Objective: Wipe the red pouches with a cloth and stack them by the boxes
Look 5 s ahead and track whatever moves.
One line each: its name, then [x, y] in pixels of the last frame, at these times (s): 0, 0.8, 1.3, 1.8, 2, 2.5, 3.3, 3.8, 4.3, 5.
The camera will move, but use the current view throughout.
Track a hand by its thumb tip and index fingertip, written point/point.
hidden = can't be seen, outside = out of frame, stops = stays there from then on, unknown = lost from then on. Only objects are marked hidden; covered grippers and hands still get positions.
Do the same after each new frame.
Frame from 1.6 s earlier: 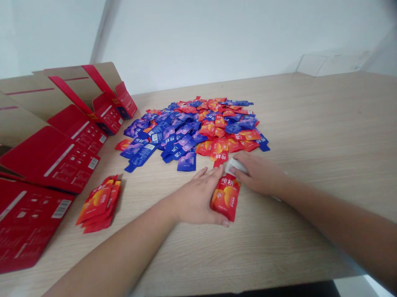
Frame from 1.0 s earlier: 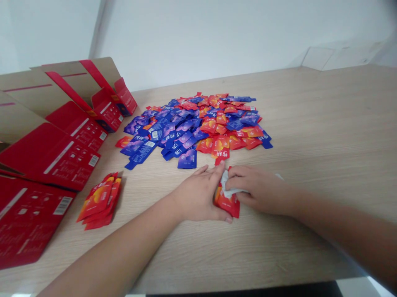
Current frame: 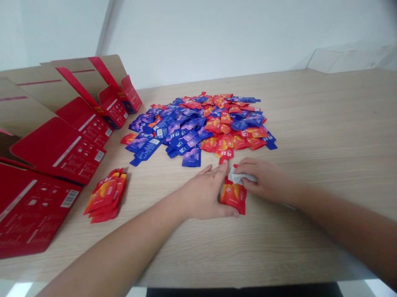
white cloth: [241, 177] [240, 186] [242, 189] [242, 187] [246, 167] [243, 193] [245, 199] [251, 164] [248, 165] [260, 150]
red pouch: [234, 193] [236, 183] [238, 183] [238, 189] [239, 189] [237, 188] [236, 185] [239, 189] [239, 189] [237, 193]
left hand: [239, 219]/[232, 161] [238, 212]/[232, 164] [237, 215]/[235, 165] [238, 215]/[236, 166] [238, 213]/[235, 167] [237, 214]/[236, 168] [237, 213]/[235, 168] [238, 213]/[235, 168] [236, 212]/[236, 166] [220, 188]/[235, 176]
right hand: [243, 181]/[233, 179] [243, 188]/[232, 185] [248, 196]/[240, 192] [241, 195]/[233, 188] [243, 173]/[240, 167] [246, 201]/[240, 198] [248, 207]/[243, 207] [248, 172]/[244, 165] [245, 173]/[246, 174] [251, 153]/[254, 154]

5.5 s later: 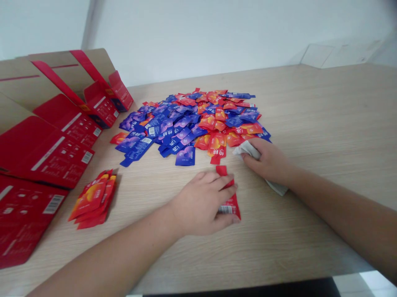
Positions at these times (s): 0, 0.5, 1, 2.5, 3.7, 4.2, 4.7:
white cloth: [249, 150] [236, 210] [239, 166] [229, 187] [233, 164] [230, 196] [231, 170]
red pouch: [229, 197] [223, 193] [226, 194] [223, 194] [224, 192] [220, 192] [224, 191]
left hand: [239, 223]/[239, 188] [236, 227]/[224, 164] [237, 226]/[221, 163] [234, 221]/[220, 162] [231, 221]/[222, 164] [229, 220]/[226, 166] [230, 205]/[221, 163]
right hand: [242, 154]/[245, 155] [239, 211]/[235, 211] [234, 171]/[232, 167] [230, 194]/[220, 189] [231, 171]/[227, 166] [230, 206]/[224, 204] [228, 175]/[222, 168]

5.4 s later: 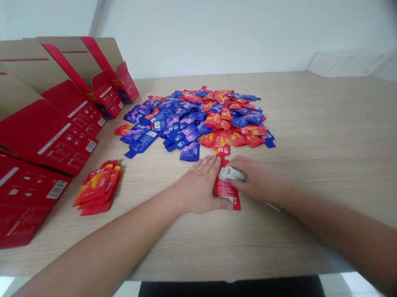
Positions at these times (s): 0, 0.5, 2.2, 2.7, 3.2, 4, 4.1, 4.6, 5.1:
white cloth: [233, 174] [240, 194] [246, 155] [245, 154] [253, 147] [253, 150] [251, 151] [241, 171] [241, 170]
red pouch: [227, 188] [226, 191] hidden [118, 173] [124, 179] stops
red pouch: [222, 144] [222, 144] [222, 144] [222, 144] [222, 142] [228, 173] [228, 174] [226, 177] [229, 189]
left hand: [234, 210]/[221, 160] [230, 220]/[226, 163] unknown
right hand: [231, 180]/[224, 174] [237, 202]/[235, 200] [237, 158]/[242, 157] [238, 157]/[241, 156] [245, 149]/[253, 151] [245, 151]/[250, 152] [244, 153]/[248, 153] [240, 179]/[235, 173] [239, 179]/[231, 169]

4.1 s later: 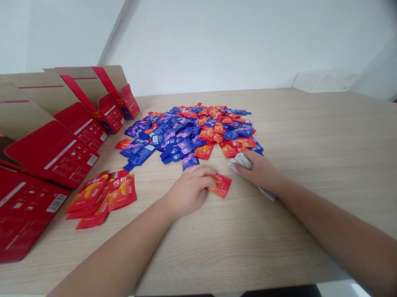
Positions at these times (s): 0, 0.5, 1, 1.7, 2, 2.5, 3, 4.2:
white cloth: [242, 163] [233, 182] [231, 181] [222, 179] [233, 187] [267, 179] [246, 191] [223, 198]
red pouch: [220, 185] [218, 188] [220, 199] [219, 197] [217, 197] [218, 196] [218, 198] [216, 198]
left hand: [204, 188]/[219, 189] [229, 197]/[218, 186] [229, 218]/[220, 174] [229, 221]/[211, 167] [229, 221]/[212, 168] [229, 219]/[213, 172] [229, 220]/[216, 172] [224, 225]/[216, 171]
right hand: [235, 165]/[239, 164] [231, 189]/[227, 184] [230, 189]/[222, 180] [222, 183]/[215, 180] [230, 171]/[225, 164] [250, 171]/[249, 169] [245, 169]/[239, 186] [222, 203]/[219, 196]

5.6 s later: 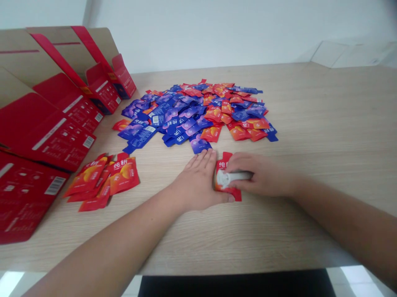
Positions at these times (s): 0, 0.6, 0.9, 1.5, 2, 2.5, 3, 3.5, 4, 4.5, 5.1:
white cloth: [232, 177] [236, 153] [240, 153] [235, 164] [236, 164] [237, 169] [233, 159] [235, 169] [231, 162] [233, 163] [235, 153]
red pouch: [227, 178] [227, 178] [227, 178] [225, 169] [226, 171] [226, 177] [226, 177] [226, 176] stops
left hand: [236, 199]/[215, 153] [236, 199]/[217, 156] [236, 199]/[217, 154] [235, 198]/[221, 156] [227, 176]/[224, 160] [229, 191]/[224, 157] [233, 191]/[221, 152] [232, 192]/[220, 151] [232, 192]/[220, 151] [234, 193]/[217, 155] [234, 192]/[217, 156]
right hand: [231, 181]/[225, 174] [229, 157]/[230, 153] [234, 161]/[232, 155] [228, 168]/[227, 163] [231, 169]/[230, 164] [234, 176]/[230, 170] [227, 164]/[224, 160] [232, 176]/[229, 171] [226, 166]/[223, 162] [230, 168]/[227, 165] [230, 158]/[229, 156]

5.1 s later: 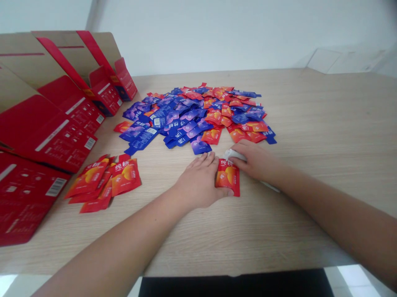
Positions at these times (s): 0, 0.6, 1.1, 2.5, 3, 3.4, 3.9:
white cloth: [235, 155] [246, 147] [248, 146] [239, 154] [236, 175] [242, 153] [235, 173]
red pouch: [228, 176] [222, 163] [230, 182] [232, 180] [232, 183] [233, 180] [233, 183]
left hand: [235, 194]/[218, 158] [225, 183]/[232, 165] [237, 190]/[229, 176] [237, 201]/[225, 153] [238, 199]/[221, 154] stops
right hand: [230, 160]/[230, 158] [239, 145]/[240, 143] [242, 145]/[243, 144] [235, 156]/[237, 154] [233, 180]/[230, 176] [237, 156]/[239, 157] [234, 177]/[231, 174]

